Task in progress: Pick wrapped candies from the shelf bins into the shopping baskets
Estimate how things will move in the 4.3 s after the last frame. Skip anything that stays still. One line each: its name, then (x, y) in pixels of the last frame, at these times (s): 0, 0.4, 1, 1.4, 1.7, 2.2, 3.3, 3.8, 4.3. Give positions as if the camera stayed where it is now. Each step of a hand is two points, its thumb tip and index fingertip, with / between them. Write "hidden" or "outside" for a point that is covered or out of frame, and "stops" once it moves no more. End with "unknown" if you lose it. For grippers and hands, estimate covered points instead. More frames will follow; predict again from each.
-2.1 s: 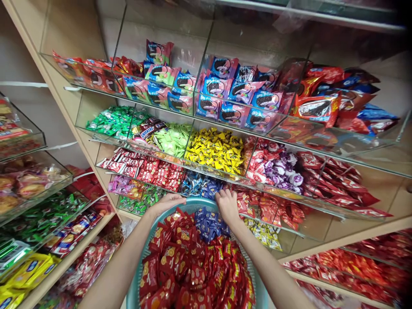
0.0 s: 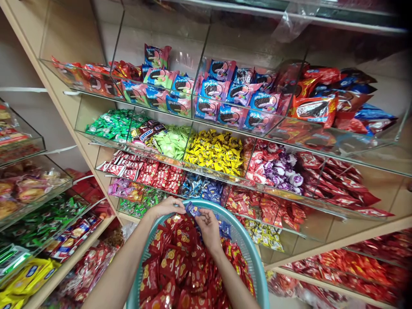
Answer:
blue wrapped candy: (192, 209) (194, 212) (192, 216) (190, 219) (211, 210) (227, 235) hidden hidden hidden
right hand: (197, 216)/(200, 211) (196, 217)/(204, 214) (193, 222)/(202, 210) (196, 216)/(196, 222) (217, 210)/(215, 212) (231, 230)/(233, 234) (219, 195)/(215, 192) unknown

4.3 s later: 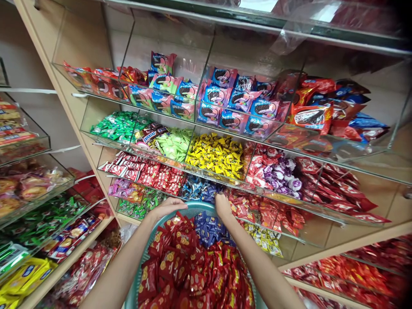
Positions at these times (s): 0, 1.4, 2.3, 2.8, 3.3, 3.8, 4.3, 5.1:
blue wrapped candy: hidden hidden hidden hidden hidden (212, 200) (223, 219) (231, 223)
right hand: (219, 198)/(215, 199) (236, 231)/(234, 236) (213, 198)/(211, 199) (209, 202)/(210, 198) (215, 197)/(212, 195) (220, 198)/(215, 194) (231, 217)/(231, 211) (232, 221)/(230, 218)

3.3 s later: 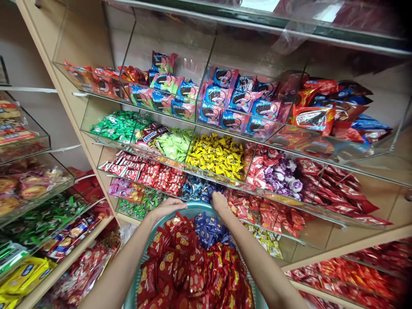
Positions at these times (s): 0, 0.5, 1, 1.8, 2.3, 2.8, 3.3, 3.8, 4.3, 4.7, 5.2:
blue wrapped candy: hidden (212, 200) (223, 220) (231, 224) hidden hidden hidden hidden hidden hidden hidden
blue wrapped candy: hidden hidden hidden hidden hidden hidden hidden hidden (200, 214) (196, 216) (211, 193)
right hand: (214, 198)/(212, 196) (220, 198)/(215, 195) (231, 218)/(230, 212) (231, 222)/(230, 219) (216, 197)/(214, 197) unknown

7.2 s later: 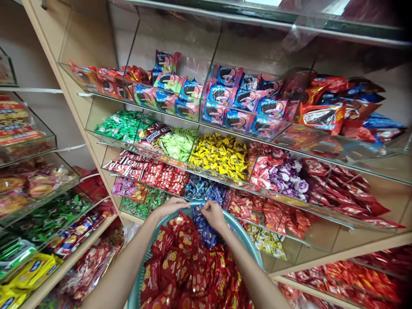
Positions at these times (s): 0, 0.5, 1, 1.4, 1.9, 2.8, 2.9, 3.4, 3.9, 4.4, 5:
blue wrapped candy: (198, 211) (197, 215) (216, 190) hidden hidden hidden hidden hidden hidden hidden hidden
right hand: (203, 209)/(205, 211) (203, 212)/(204, 214) (214, 193)/(215, 193) (214, 196)/(218, 190) (215, 192)/(218, 187) (213, 215)/(214, 219) (210, 218)/(213, 221) (203, 221)/(209, 223) (218, 196)/(215, 194) (216, 197)/(216, 190) (217, 195)/(217, 190)

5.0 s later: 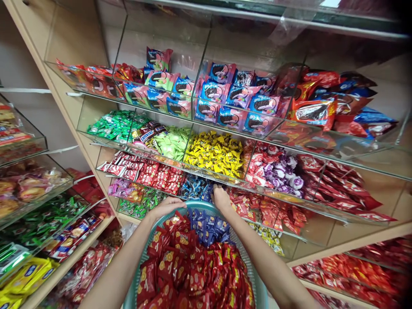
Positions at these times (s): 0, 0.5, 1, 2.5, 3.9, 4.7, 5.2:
right hand: (213, 194)/(213, 189) (212, 208)/(217, 213) (209, 210)/(215, 217) unknown

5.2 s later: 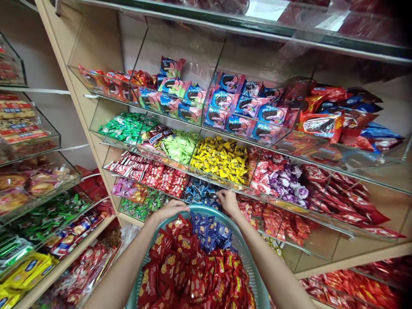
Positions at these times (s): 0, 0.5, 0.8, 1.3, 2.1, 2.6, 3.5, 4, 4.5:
teal plastic basket of candies: (198, 265) (197, 260) (197, 258) (199, 262) (197, 260) (197, 261) (198, 258) (197, 256) (197, 259)
right hand: (217, 194)/(215, 198) (211, 183)/(212, 180) (210, 178)/(210, 175) (219, 187)/(217, 183) (218, 194)/(216, 188) (221, 189)/(219, 190) (205, 187)/(203, 189) (200, 180)/(200, 176) (205, 188)/(202, 183)

